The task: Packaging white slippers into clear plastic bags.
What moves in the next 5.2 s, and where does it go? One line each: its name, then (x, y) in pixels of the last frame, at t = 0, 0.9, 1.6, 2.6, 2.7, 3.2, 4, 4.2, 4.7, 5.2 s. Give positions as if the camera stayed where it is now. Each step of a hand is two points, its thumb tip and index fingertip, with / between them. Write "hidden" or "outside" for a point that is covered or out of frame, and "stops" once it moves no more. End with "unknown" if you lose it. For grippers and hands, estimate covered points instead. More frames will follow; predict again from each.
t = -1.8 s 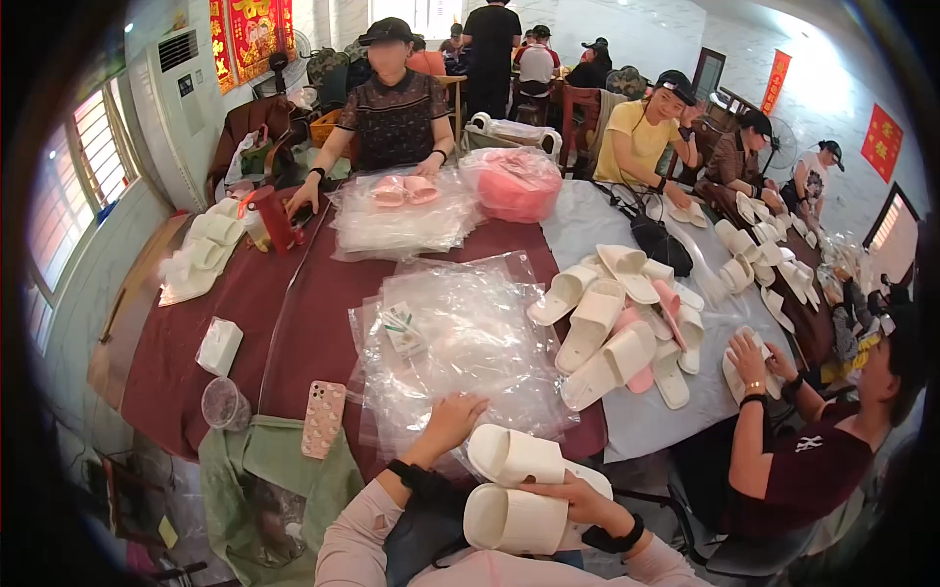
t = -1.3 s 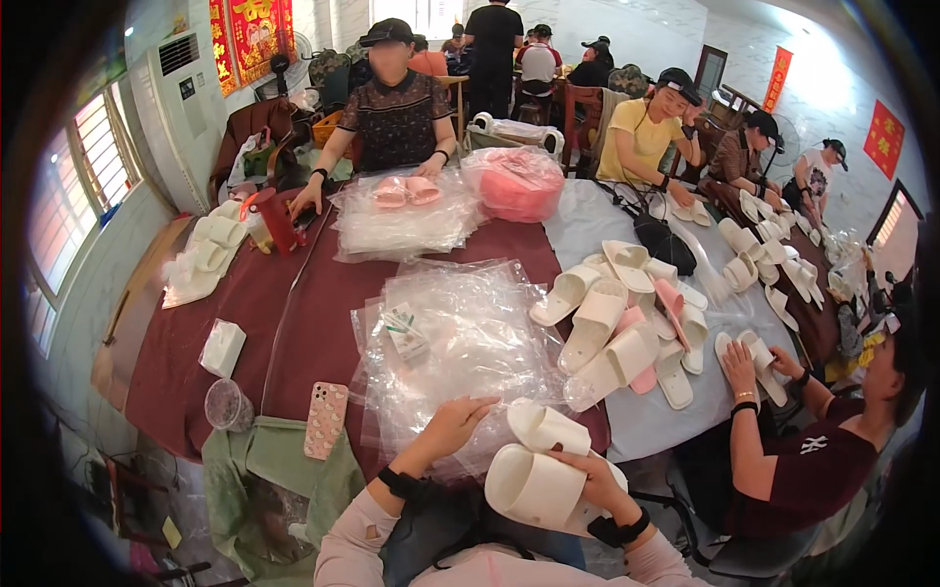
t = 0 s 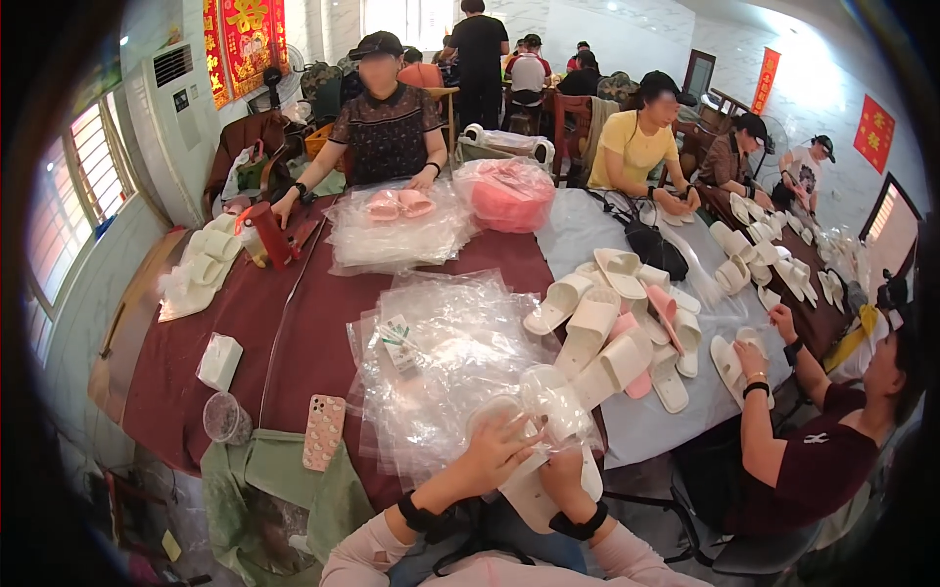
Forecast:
pair of white slippers: (543, 449) (528, 420) (506, 412) (505, 401) (505, 401) (505, 395) (506, 384) (503, 382) stops
clear plastic bag: (521, 411) (522, 427) (506, 415) (505, 407) (505, 407) (507, 401) (509, 395) (504, 391) stops
left hand: (527, 451)/(540, 434) (498, 468)/(476, 424) (481, 452)/(479, 438) (467, 440)/(473, 429) (468, 440)/(475, 430) (471, 441)/(478, 433) (458, 438)/(476, 436) (462, 442)/(476, 441) (469, 451)/(470, 443) (468, 448)/(471, 442)
right hand: (538, 451)/(536, 420) (525, 427)/(540, 392) (497, 422)/(514, 392) (526, 466)/(536, 433) (528, 461)/(538, 429) (528, 437)/(542, 414) (490, 459)/(496, 439) (487, 452)/(492, 441) (485, 459)/(483, 450) (478, 462)/(478, 451)

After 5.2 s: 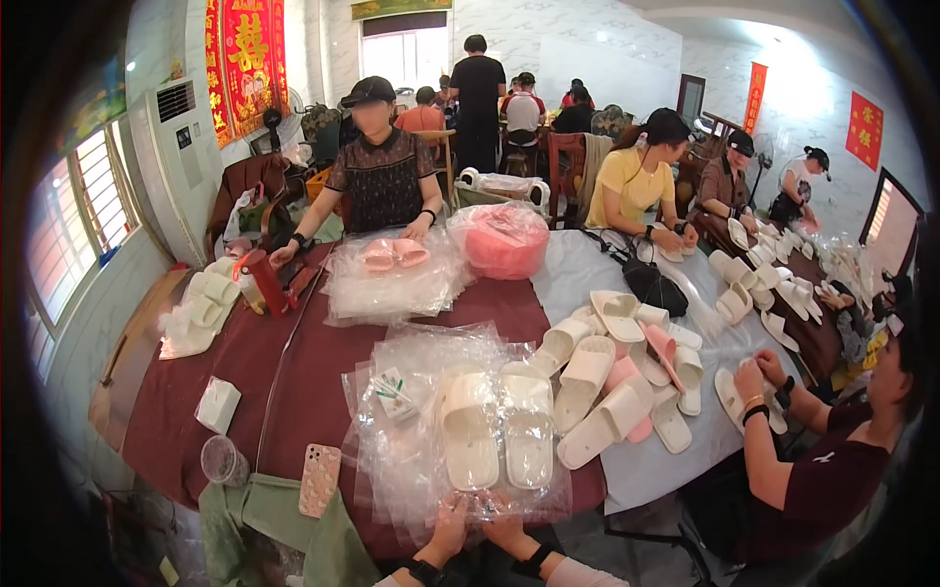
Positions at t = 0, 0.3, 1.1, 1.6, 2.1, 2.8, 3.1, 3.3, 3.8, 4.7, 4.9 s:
pair of white slippers: (498, 429) (500, 431) (497, 442) (520, 447) (536, 446) (466, 514) (455, 526) (452, 528) (440, 560) (378, 536) (290, 563)
clear plastic bag: (501, 437) (503, 439) (498, 454) (525, 457) (543, 453) (477, 516) (469, 524) (466, 527) (454, 559) (390, 532) (302, 561)
green woven sack: (279, 534) (279, 534) (279, 534) (279, 534) (279, 534) (279, 534) (279, 534) (279, 534) (279, 534) (257, 564) (253, 547)
left hand: (466, 497)/(469, 490) (474, 505)/(476, 496) (504, 512)/(514, 513) (500, 533)/(498, 512) (489, 535)/(492, 515) (489, 510)/(493, 492) (471, 492)/(480, 475) (457, 485)/(470, 470) (446, 508)/(460, 487) outside/(312, 582) outside
right hand: (477, 510)/(476, 500) (472, 539)/(472, 522) (522, 500)/(541, 461) (553, 480)/(564, 465) (554, 514)/(602, 462) (653, 442)/(667, 408) (691, 414)/(694, 391) (705, 407)/(707, 388) (688, 444)/(690, 424) (466, 531)/(456, 509) (379, 556)/(361, 533)

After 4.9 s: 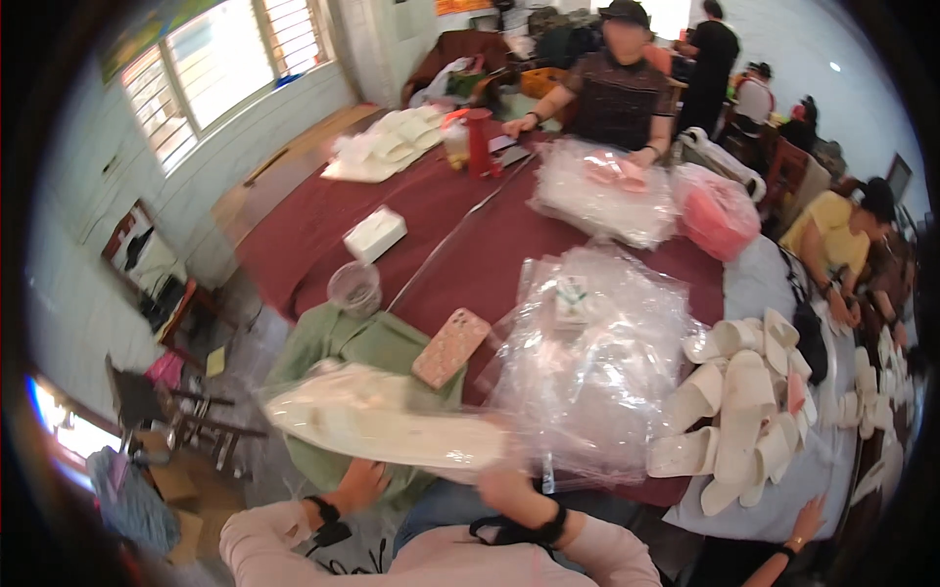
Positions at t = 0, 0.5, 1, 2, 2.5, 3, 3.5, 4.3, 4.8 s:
left hand: (392, 478)/(392, 458) (457, 419)/(468, 403) (454, 419)/(469, 403) (551, 444)/(571, 422) (550, 446)/(569, 427) (470, 448)/(489, 431) (374, 457)/(386, 450) (383, 477)/(395, 474) (389, 468)/(401, 467)
right hand: (477, 451)/(477, 421) (379, 443)/(375, 441) (389, 458)/(394, 456) (596, 464)/(624, 436) (595, 454)/(619, 433) stops

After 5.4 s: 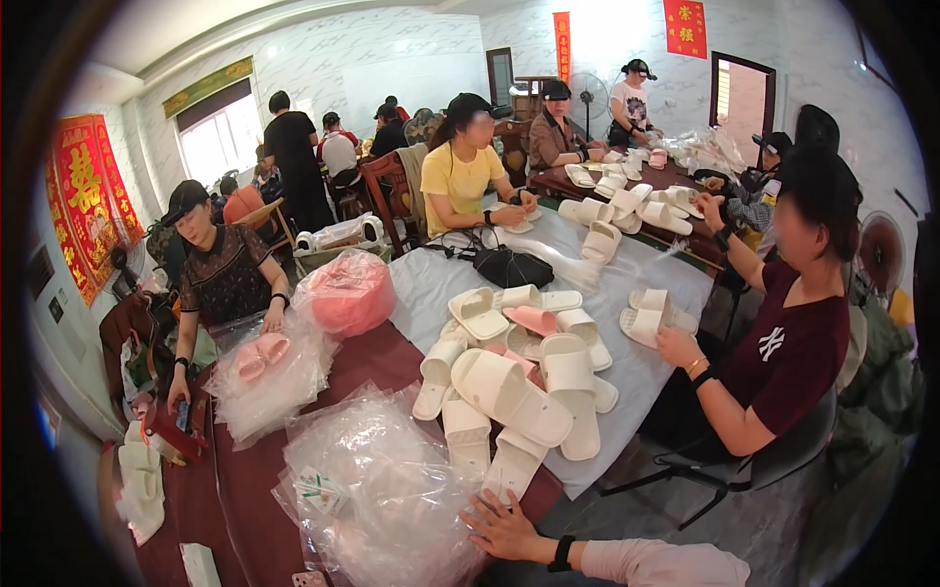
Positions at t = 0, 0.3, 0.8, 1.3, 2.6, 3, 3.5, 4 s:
bundle of white and green tags: (317, 490) (317, 490) (317, 490) (317, 490) (317, 490) (317, 490) (313, 477) (315, 465)
right hand: (472, 538)/(462, 513) (473, 537)/(463, 513) (474, 537)/(463, 513) (476, 537)/(465, 513) (492, 527)/(480, 502) (445, 560)/(421, 540) (440, 561)/(421, 541) (414, 550)/(402, 525)

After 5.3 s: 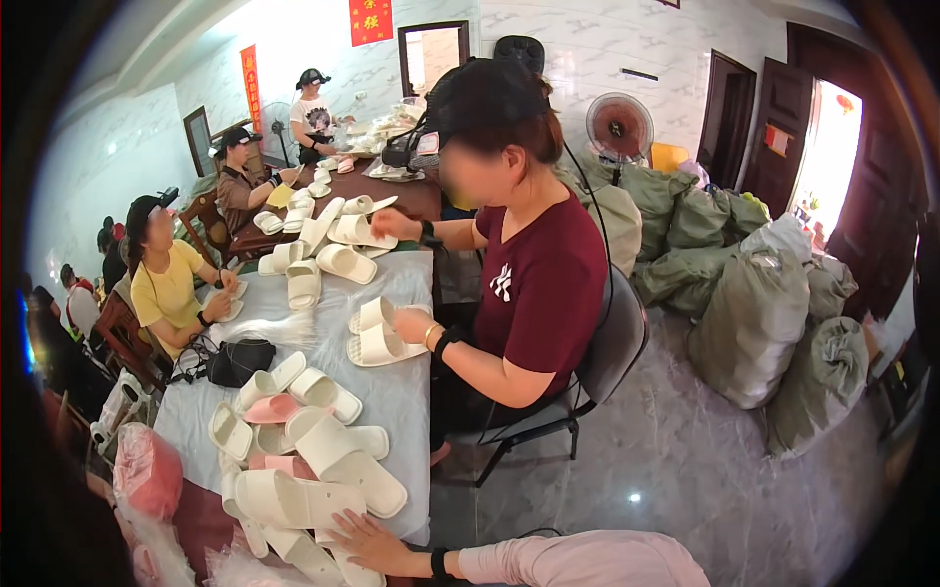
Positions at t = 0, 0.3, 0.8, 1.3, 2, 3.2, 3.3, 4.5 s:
pair of white slippers: (323, 481) (323, 479) (326, 495) (324, 485) (337, 479) (321, 490) (323, 488) outside
right hand: (351, 562)/(324, 533) (334, 534)/(313, 499) (343, 537)/(327, 504) (341, 529)/(330, 495) (335, 501)/(329, 477) (333, 507)/(318, 488) (332, 506)/(320, 486) outside

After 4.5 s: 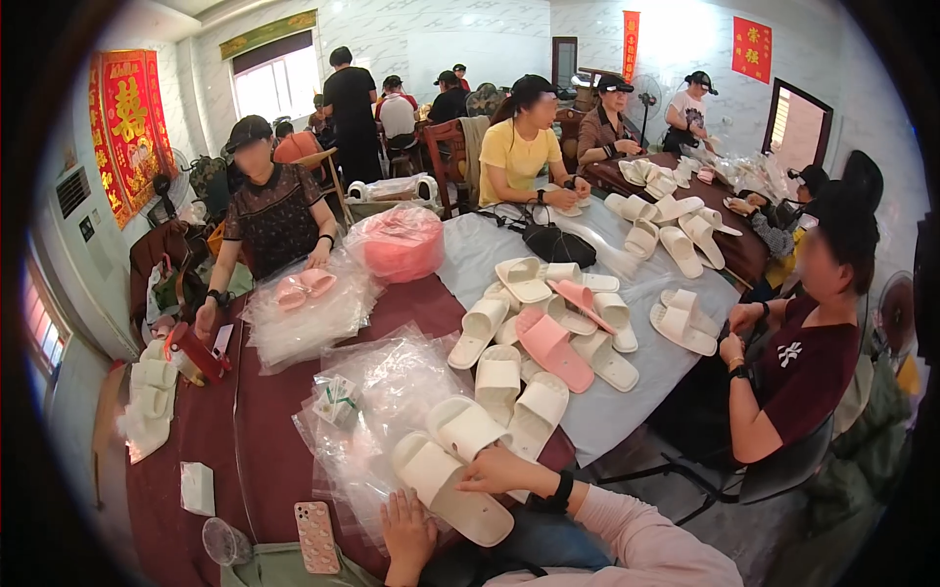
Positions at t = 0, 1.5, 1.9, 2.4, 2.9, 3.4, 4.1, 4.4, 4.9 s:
pair of white slippers: (466, 470) (479, 541) (483, 545) (488, 519) (504, 488) (496, 492) (468, 480) (461, 481) (450, 488)
clear plastic bag: (399, 418) (399, 418) (415, 437) (415, 435) (417, 432) (414, 436) (417, 442) stops
left hand: (433, 521)/(414, 495) (424, 514)/(419, 501) (406, 495)/(405, 478) (396, 493)/(396, 475) (414, 499)/(412, 479) (423, 504)/(419, 484) (427, 505)/(412, 485) (420, 508)/(372, 497) (401, 513)/(389, 500)
right hand: (462, 491)/(461, 479) (515, 552)/(477, 532) (505, 554)/(472, 538) (497, 543)/(494, 526) (490, 518)/(493, 500) (475, 514)/(485, 499) (454, 517)/(468, 498) (450, 518)/(462, 497) (439, 512)/(451, 496)

